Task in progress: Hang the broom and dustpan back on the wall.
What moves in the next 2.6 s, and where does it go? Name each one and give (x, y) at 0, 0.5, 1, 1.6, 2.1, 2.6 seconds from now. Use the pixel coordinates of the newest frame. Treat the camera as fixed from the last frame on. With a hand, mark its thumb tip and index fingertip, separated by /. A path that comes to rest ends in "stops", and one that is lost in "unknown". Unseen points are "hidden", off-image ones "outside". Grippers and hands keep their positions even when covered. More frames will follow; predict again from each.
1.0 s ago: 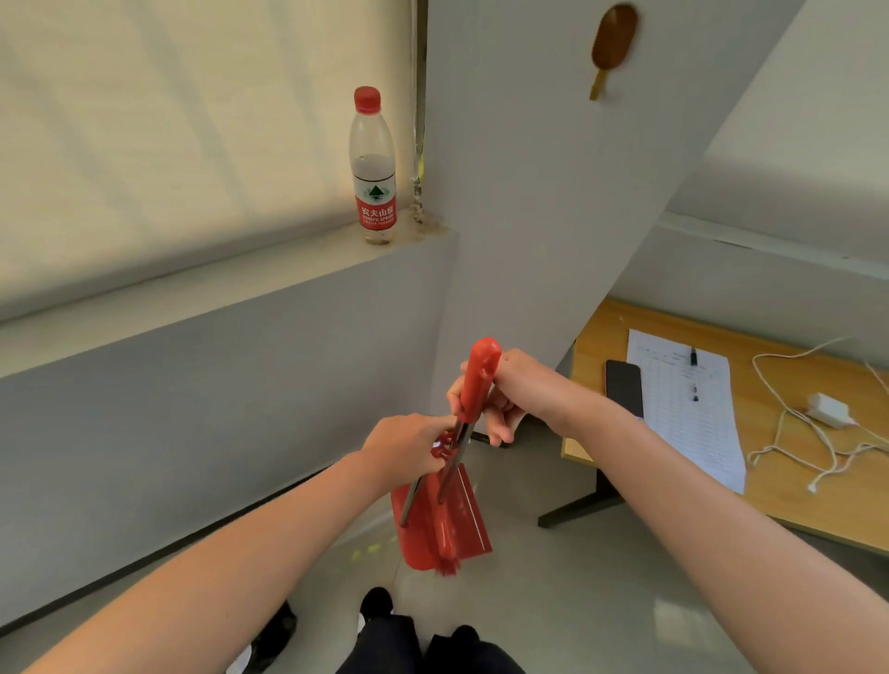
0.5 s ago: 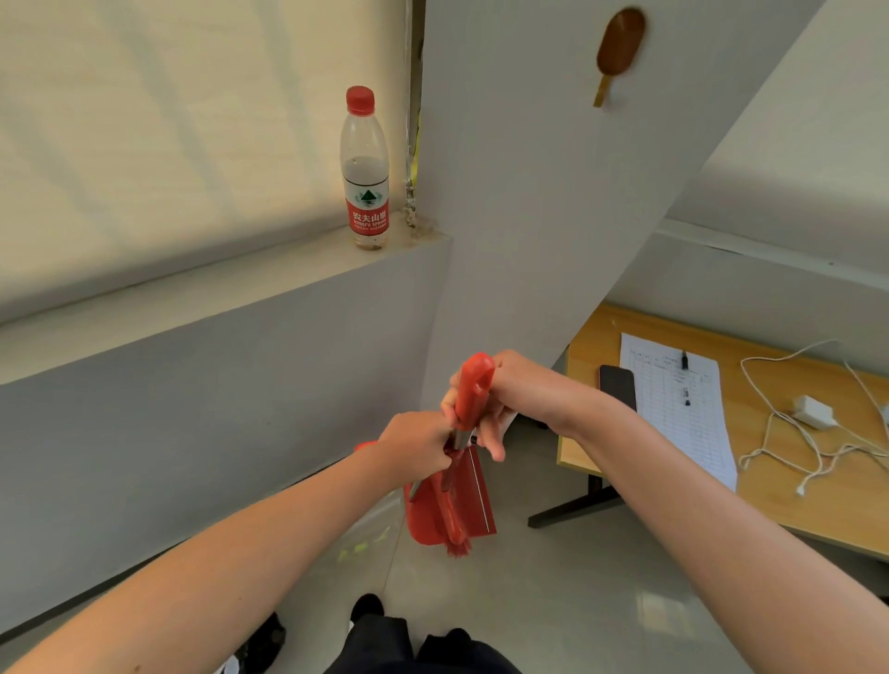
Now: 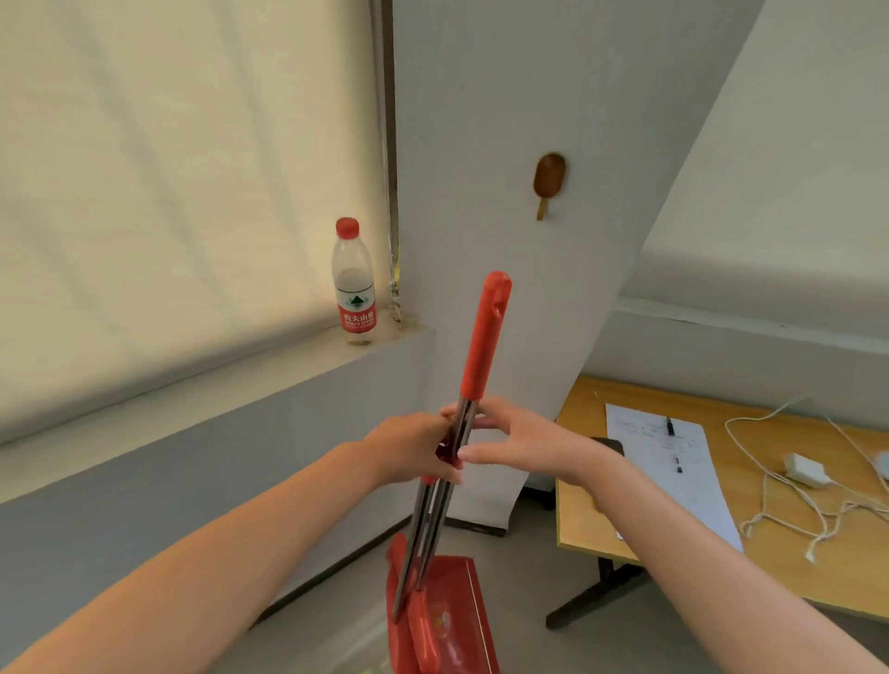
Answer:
red broom and dustpan set: (440, 493) (473, 401) (490, 383) (496, 386) (498, 388) (497, 394)
left hand: (464, 477)/(464, 459) (523, 364)/(490, 353) (516, 337)/(504, 318) (507, 351)/(511, 323) (516, 355)/(520, 328) (507, 355)/(506, 342)
right hand: (461, 451)/(444, 411) (493, 346)/(489, 332) (500, 314)/(504, 292) (514, 332)/(503, 316) (509, 341)/(506, 340) (513, 334)/(506, 332)

